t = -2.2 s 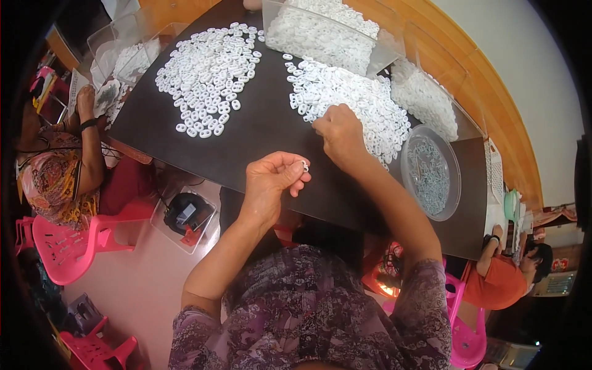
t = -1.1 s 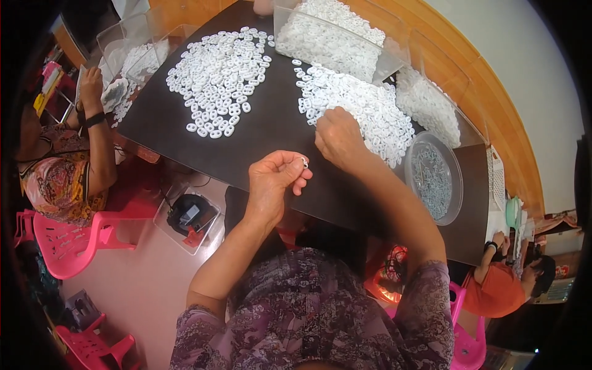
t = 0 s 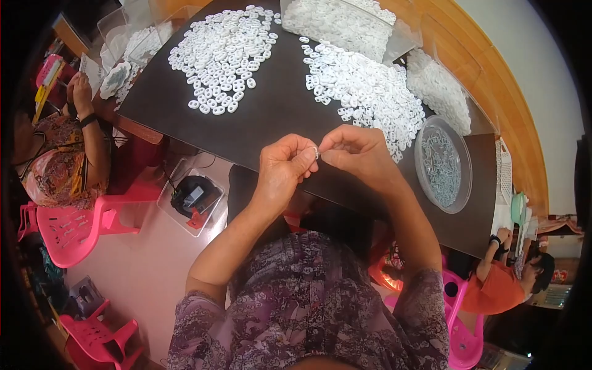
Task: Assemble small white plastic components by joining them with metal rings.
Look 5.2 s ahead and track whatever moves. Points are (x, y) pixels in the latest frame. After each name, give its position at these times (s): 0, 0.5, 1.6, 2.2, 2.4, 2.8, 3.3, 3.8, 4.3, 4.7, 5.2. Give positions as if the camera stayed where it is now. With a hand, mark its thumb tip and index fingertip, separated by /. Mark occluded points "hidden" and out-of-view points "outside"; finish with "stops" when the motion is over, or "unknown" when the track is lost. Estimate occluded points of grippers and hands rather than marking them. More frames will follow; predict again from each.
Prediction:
small white plastic insert: (315, 153) (315, 154) (310, 145) (309, 144) (308, 145) (313, 144) (315, 144) (321, 143) (321, 138) (318, 135) (310, 137)
small metal spring: (320, 153) (319, 154) (313, 145) (312, 145) (314, 144) (319, 143) (321, 143) (326, 142) hidden hidden hidden
white oval plastic shell: hidden hidden hidden hidden hidden hidden hidden (366, 128) (328, 137) (327, 141) (314, 135)
left hand: (314, 147)/(316, 154) (315, 150)/(316, 156) (308, 142)/(313, 148) (305, 143)/(311, 146) (305, 142)/(310, 145) (311, 140)/(314, 144) (311, 142)/(316, 145) (318, 139)/(323, 143) (318, 135)/(323, 136) (311, 133)/(315, 135) (305, 129)/(310, 135)
right hand: (327, 156)/(324, 150) (326, 157)/(323, 151) (322, 145)/(319, 139) (318, 146)/(315, 146) (354, 136)/(351, 130) (375, 124)/(384, 128) (383, 123)/(388, 127) (369, 127)/(366, 120) (333, 135)/(332, 128) (330, 137)/(328, 130) (322, 133)/(318, 128)

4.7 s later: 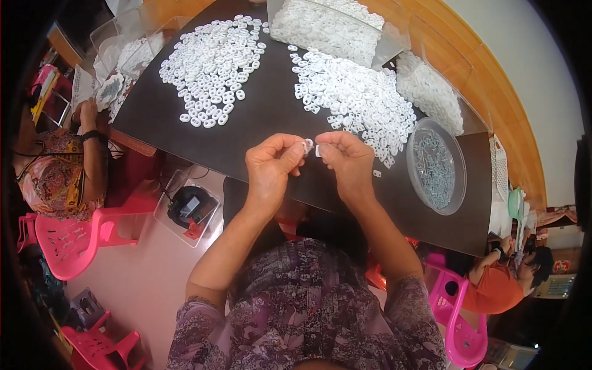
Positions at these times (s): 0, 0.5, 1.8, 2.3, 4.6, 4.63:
small white plastic insert: (308, 144) (301, 147) (297, 153) (297, 152) hidden hidden
white oval plastic shell: (318, 150) (305, 144) (303, 141) (303, 139) (298, 141) (298, 141)
left hand: (301, 143)/(305, 145) (295, 140)/(301, 145) (296, 151)/(298, 148) (293, 150)/(296, 147) (291, 149)/(293, 152) (290, 149)/(293, 152)
right hand: (321, 146)/(318, 139) (313, 142)/(308, 137) (313, 139)/(312, 138) (312, 138)/(311, 136) (307, 142)/(308, 137) (307, 142)/(308, 137)

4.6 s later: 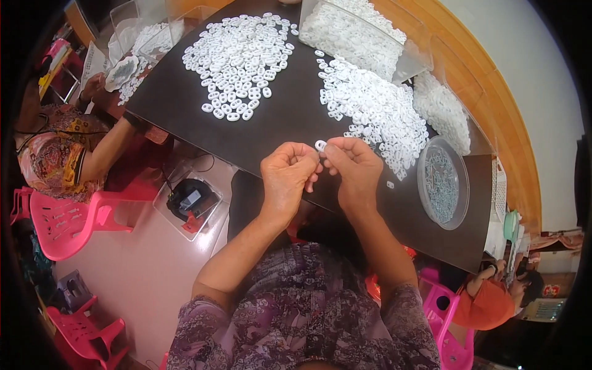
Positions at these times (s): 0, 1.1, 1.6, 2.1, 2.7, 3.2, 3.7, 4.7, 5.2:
white oval plastic shell: (321, 145) (318, 151) (315, 150) (320, 156) (322, 162) (318, 168) (314, 170) (488, 107) hidden
left hand: (314, 152)/(316, 156) (317, 157)/(319, 144) (313, 152)/(316, 144) (313, 154)/(317, 147) (315, 163)/(318, 150) (308, 164)/(312, 158) (306, 168)/(308, 164) (335, 142)/(340, 136) (339, 143)/(346, 136)
right hand: (330, 147)/(331, 142) (325, 157)/(325, 150) (321, 165)/(324, 146) (322, 163)/(327, 150) (322, 170)/(328, 157) (317, 172)/(325, 158) (311, 174)/(323, 162) (490, 108)/(492, 105) (389, 151)/(388, 151)

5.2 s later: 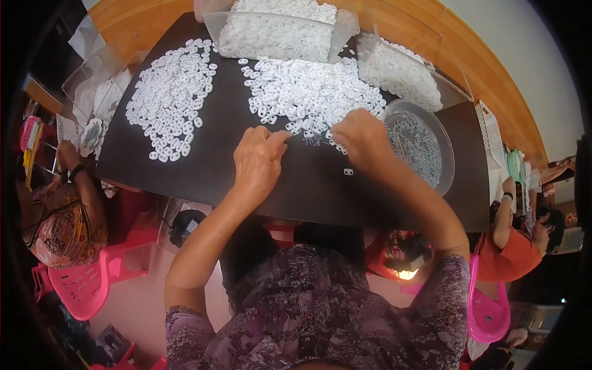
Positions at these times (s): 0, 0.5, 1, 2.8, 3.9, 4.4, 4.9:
small white plastic insert: hidden (287, 134) (287, 143) (269, 177) (265, 170) (264, 163) (265, 164)
small metal spring: hidden hidden hidden (272, 175) (268, 169) (269, 162) (270, 163)
left hand: (282, 146)/(286, 137) (284, 138)/(282, 131) (283, 142)/(278, 143) (264, 173)/(269, 174) (263, 171)/(267, 169) (260, 160)/(264, 159) (260, 161)/(265, 160)
right hand: (340, 137)/(338, 137) (330, 143)/(333, 144) (331, 149)/(333, 144) (276, 177)/(277, 162) (273, 169)/(271, 160) (324, 119)/(317, 113) (314, 126)/(313, 119)

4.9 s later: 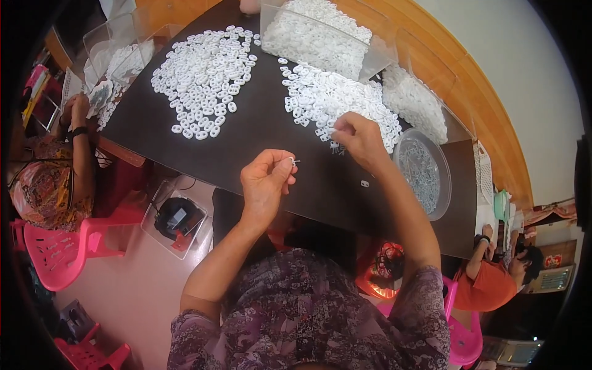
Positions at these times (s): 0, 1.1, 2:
white oval plastic shell: (334, 132) (300, 161) (294, 162)
left hand: (290, 158)/(293, 158) (283, 160)/(287, 156) (286, 170)/(286, 160)
right hand: (338, 136)/(338, 130) (306, 162)/(299, 156) (302, 162)/(295, 156)

